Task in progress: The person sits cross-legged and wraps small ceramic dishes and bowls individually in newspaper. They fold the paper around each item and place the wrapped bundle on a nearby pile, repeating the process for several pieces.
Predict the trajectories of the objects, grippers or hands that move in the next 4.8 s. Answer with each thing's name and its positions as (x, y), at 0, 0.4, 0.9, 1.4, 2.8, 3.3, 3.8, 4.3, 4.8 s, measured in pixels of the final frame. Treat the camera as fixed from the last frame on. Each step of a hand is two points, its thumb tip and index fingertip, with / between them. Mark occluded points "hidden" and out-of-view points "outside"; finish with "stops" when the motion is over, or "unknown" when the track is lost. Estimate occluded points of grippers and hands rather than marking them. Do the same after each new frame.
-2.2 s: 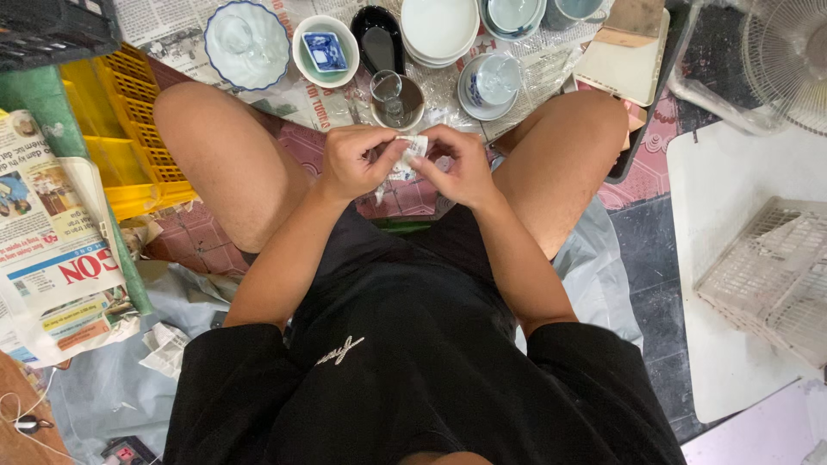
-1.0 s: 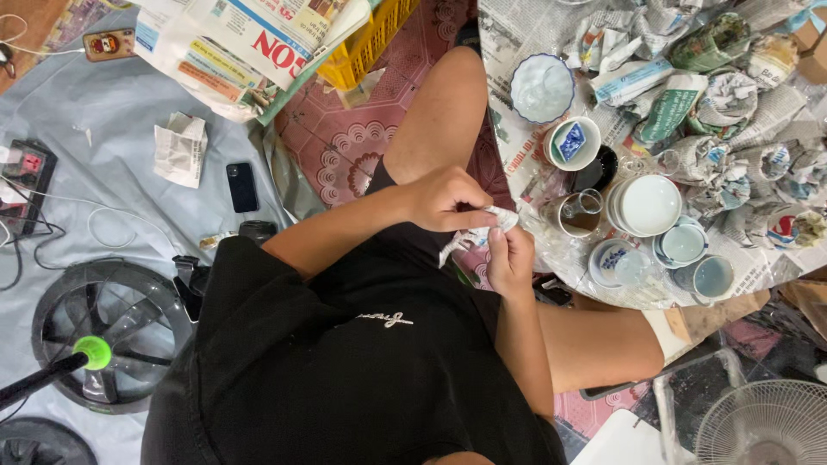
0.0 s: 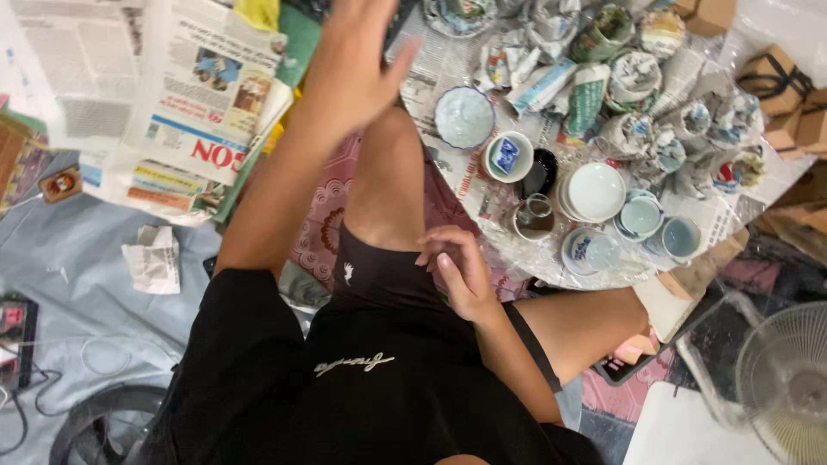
green-printed newspaper sheet: hidden hidden hidden hidden (459, 257) (461, 256) (504, 229) (525, 213) (526, 212)
left hand: (411, 43)/outside (483, 43)/(483, 15) unknown
right hand: (441, 257)/(434, 238) (470, 249)/(476, 224) (463, 241)/(469, 217) (469, 237)/(476, 214) (460, 274)/(477, 262) (472, 272)/(484, 267) (513, 252)/(537, 238) (541, 240)/(558, 239) (529, 233)/(546, 215)

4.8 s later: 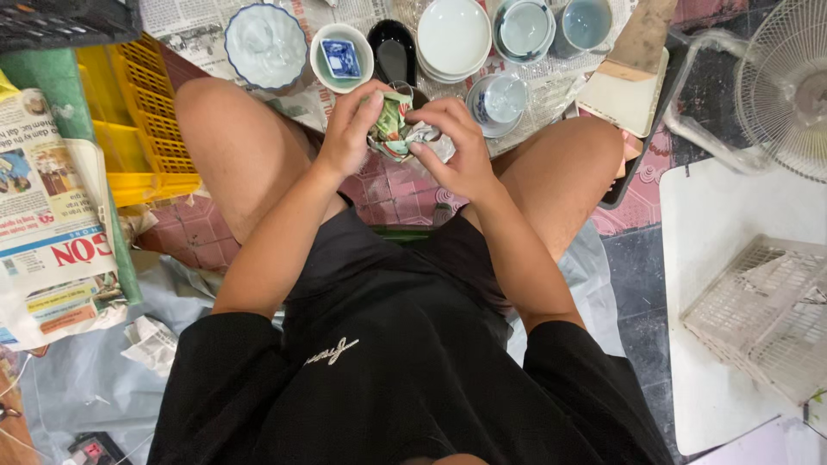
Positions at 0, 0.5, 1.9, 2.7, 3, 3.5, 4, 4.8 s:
green-printed newspaper sheet: (395, 128) (389, 112) (409, 131) (406, 135) (404, 136) (415, 123) (417, 134) (405, 122)
small white ceramic cup: hidden hidden hidden hidden hidden hidden (417, 145) (490, 97)
left hand: (378, 97)/(396, 105) (353, 75)/(382, 72) (382, 96)/(416, 118) (389, 95)/(418, 113) (388, 94)/(416, 118) (387, 92)/(416, 112) (389, 96)/(421, 105) (376, 102)/(388, 85)
right hand: (413, 147)/(413, 119) (420, 155)/(419, 145) (471, 113)/(479, 112) (412, 187)/(406, 144) (407, 182)/(404, 139) (413, 162)/(411, 138) (441, 134)/(449, 147) (516, 94)/(519, 104)

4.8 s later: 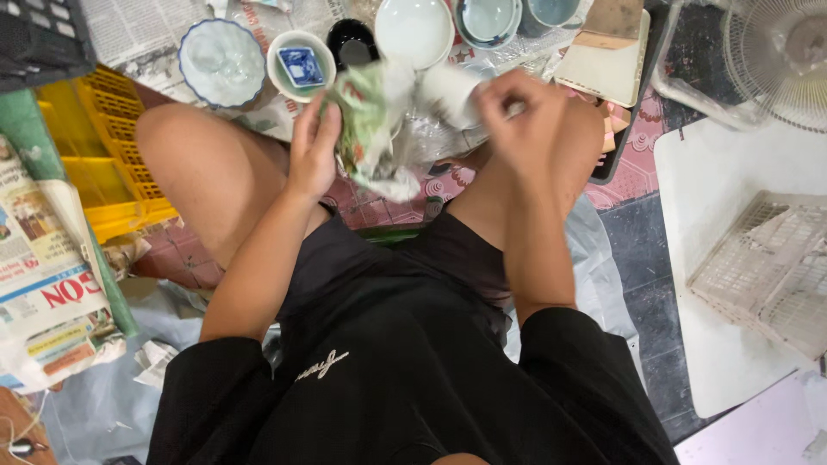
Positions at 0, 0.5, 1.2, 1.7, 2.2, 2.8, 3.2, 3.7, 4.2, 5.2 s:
green-printed newspaper sheet: (372, 127) (430, 198) (409, 167) (411, 146) (452, 155) (430, 152) (392, 156) (394, 164) (402, 158) (390, 148)
small white ceramic cup: (452, 94) (559, 50) (525, 68) stops
left hand: (338, 110)/(351, 90) (407, 167)/(417, 167) (381, 139)/(402, 127) (374, 136)/(386, 103) (426, 209)/(385, 155) (402, 179)/(405, 125) (336, 132)/(346, 110) (338, 123)/(331, 116) (375, 162)/(362, 155) (329, 129)/(323, 122)
right hand: (481, 87)/(486, 96) (569, 52)/(577, 58) (531, 62)/(545, 68) (410, 174)/(421, 122) (421, 169)/(428, 134) (433, 156)/(440, 130) (458, 144)/(461, 139) (458, 131)/(459, 138) (430, 134)/(458, 104) (488, 109)/(513, 85)

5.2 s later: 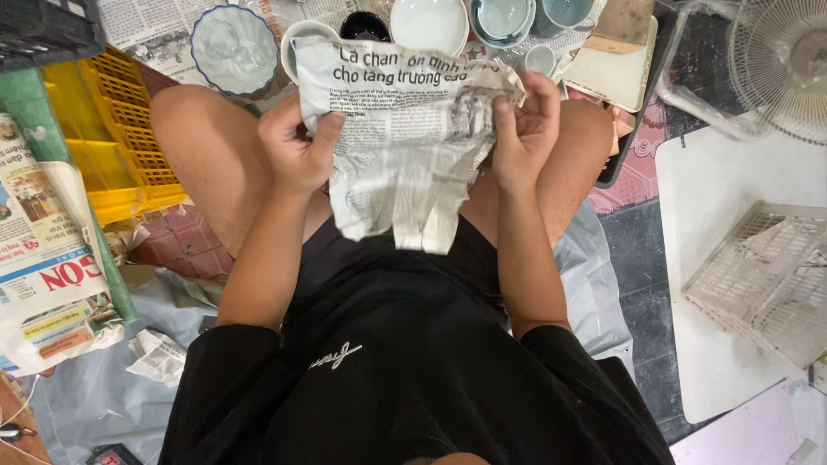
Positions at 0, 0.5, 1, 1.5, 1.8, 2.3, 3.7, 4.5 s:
green-printed newspaper sheet: (403, 136) (383, 115) (433, 101) (440, 136) (424, 153) (424, 165) (405, 172) (404, 185)
left hand: (345, 112)/(338, 106) (319, 92)/(311, 82) (365, 162)/(361, 145) (338, 130)/(347, 100) (337, 110)/(333, 91) (340, 118)/(347, 107) (394, 164)/(384, 144) (401, 155)/(393, 142)
right hand: (500, 101)/(525, 77) (448, 135)/(445, 123) (507, 101)/(498, 103) (497, 109)/(494, 98) (485, 120)/(486, 95) (475, 125)/(482, 106) (433, 163)/(444, 111) (460, 119)/(448, 121)

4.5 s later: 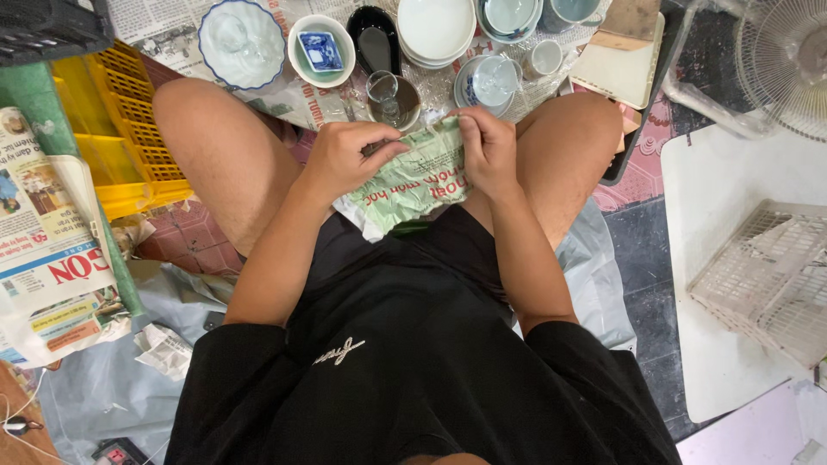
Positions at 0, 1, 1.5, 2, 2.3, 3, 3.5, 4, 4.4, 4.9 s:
green-printed newspaper sheet: (408, 181) (414, 183) (407, 160) (407, 147) (408, 116) (414, 132) (423, 148) (413, 139) (409, 139) (425, 121)
left hand: (405, 150)/(398, 138) (412, 187)/(396, 171) (391, 143)/(375, 140) (383, 130)/(367, 129) (373, 112)/(361, 107) (376, 114)/(372, 119) (359, 120)/(377, 110) (370, 115)/(378, 96) (382, 116)/(381, 105) (392, 132)/(392, 116)
right hand: (465, 115)/(454, 117) (463, 125)/(452, 119) (464, 119)/(465, 114) (487, 103)/(498, 122) (480, 123)/(494, 90) (453, 116)/(452, 102) (461, 122)/(462, 106) (480, 132)/(453, 124) (447, 128)/(450, 100) (469, 104)/(470, 96)

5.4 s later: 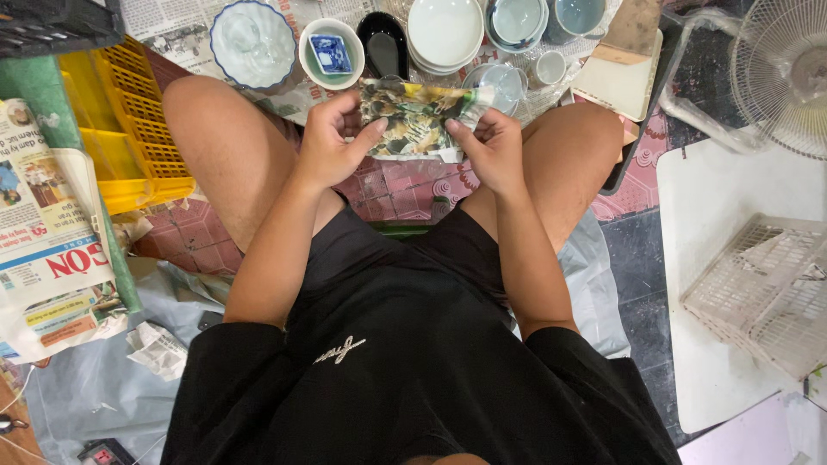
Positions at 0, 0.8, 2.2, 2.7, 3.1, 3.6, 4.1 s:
green-printed newspaper sheet: (416, 120) (418, 144) (418, 161) (425, 161) (413, 145) (413, 147) (406, 150)
left hand: (381, 122)/(377, 115) (354, 135)/(379, 135) (417, 170)/(407, 160) (422, 173)/(411, 166) (406, 148)/(397, 142) (398, 145)/(398, 123) (382, 136)/(395, 141)
right hand: (452, 125)/(451, 114) (477, 141)/(456, 137) (443, 140)/(443, 123) (446, 134)/(446, 127) (419, 146)/(419, 129) (421, 142)/(420, 124) (433, 141)/(415, 126)

